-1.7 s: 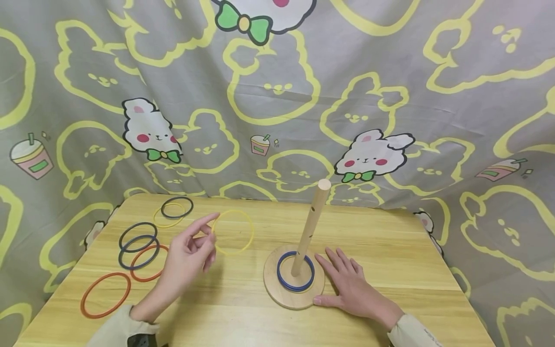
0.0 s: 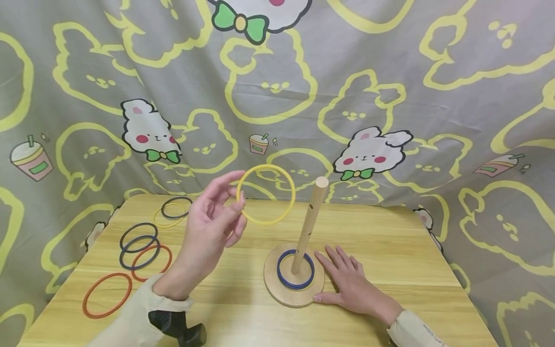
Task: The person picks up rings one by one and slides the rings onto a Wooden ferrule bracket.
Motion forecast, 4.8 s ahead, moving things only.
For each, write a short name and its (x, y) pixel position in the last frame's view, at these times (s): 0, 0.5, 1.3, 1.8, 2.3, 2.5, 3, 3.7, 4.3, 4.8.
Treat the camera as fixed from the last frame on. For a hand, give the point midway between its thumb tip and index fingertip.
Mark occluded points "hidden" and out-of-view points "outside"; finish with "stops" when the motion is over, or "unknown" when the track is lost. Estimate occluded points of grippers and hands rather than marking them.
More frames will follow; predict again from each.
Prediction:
yellow plastic ring: (266, 195) (300, 186) (310, 205) (303, 221) (301, 241) (298, 250) (296, 264) stops
left hand: (244, 188) (275, 180) (289, 196) (286, 213) (286, 234) (285, 243) (285, 254) (282, 260) (283, 262) (269, 263)

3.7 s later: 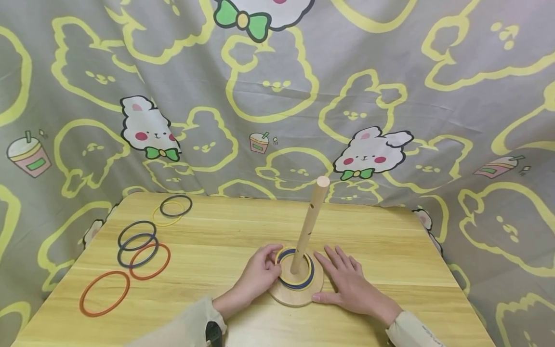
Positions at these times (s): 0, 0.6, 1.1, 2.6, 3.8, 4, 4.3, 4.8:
blue plastic ring: (138, 251) (138, 251) (138, 251) (138, 251) (136, 250) (133, 246) (127, 238) (149, 223)
left hand: (282, 260) (283, 262) (269, 262) (147, 255) (144, 258) (140, 250) (118, 234) (124, 222)

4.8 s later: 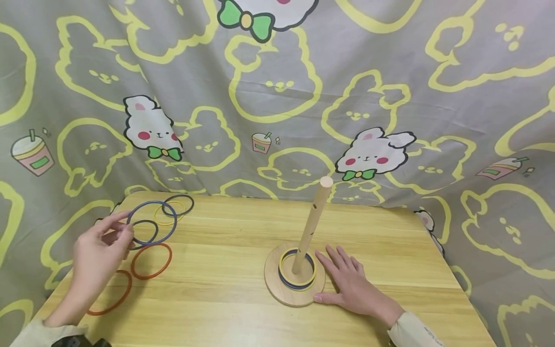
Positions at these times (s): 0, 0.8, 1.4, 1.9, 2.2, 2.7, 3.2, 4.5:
blue plastic ring: (152, 223) (197, 226) (229, 224) (249, 221) (260, 209) (288, 183) (315, 188) (307, 237)
left hand: (127, 221) (176, 220) (209, 217) (229, 212) (239, 200) (264, 172) (295, 177) (294, 227)

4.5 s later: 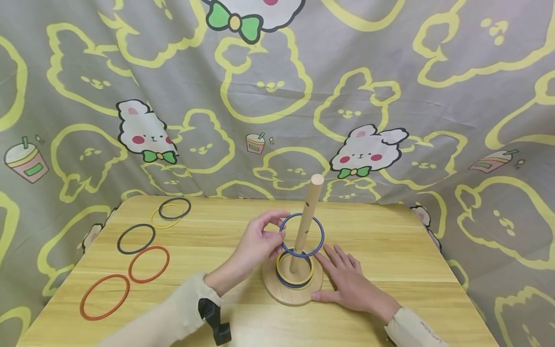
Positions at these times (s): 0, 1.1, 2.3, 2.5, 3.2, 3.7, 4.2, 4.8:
blue plastic ring: (302, 235) (296, 262) stops
left hand: (288, 226) (283, 256) (272, 258) (263, 257) (208, 263) (168, 264) (159, 275) (162, 280)

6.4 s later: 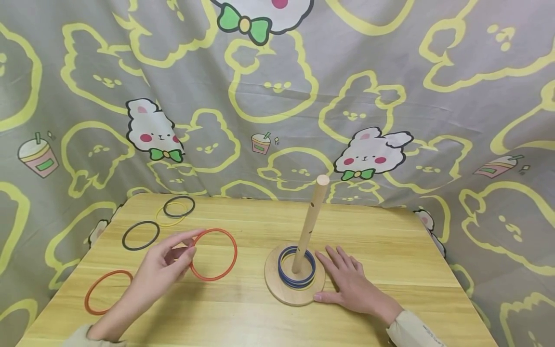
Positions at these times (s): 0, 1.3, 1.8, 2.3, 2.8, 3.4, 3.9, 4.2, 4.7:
red plastic ring: (212, 254) (265, 243) (279, 222) (289, 201) (305, 186) (313, 195) (311, 207) (308, 216) (305, 235)
left hand: (199, 242) (249, 227) (260, 209) (268, 189) (283, 176) (294, 183) (294, 196) (293, 206) (292, 225)

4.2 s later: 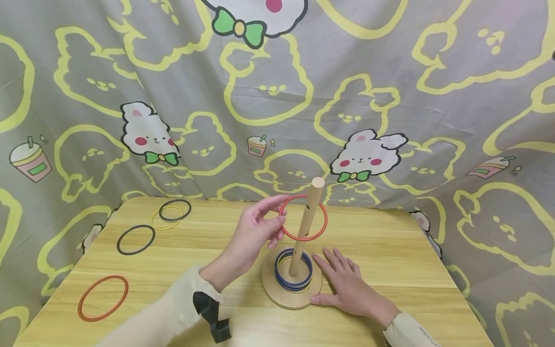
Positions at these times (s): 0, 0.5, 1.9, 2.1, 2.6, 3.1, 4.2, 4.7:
red plastic ring: (304, 218) (301, 237) (295, 265) stops
left hand: (288, 208) (288, 228) (282, 258) (283, 258) (277, 257) (251, 258) (175, 276) (144, 286)

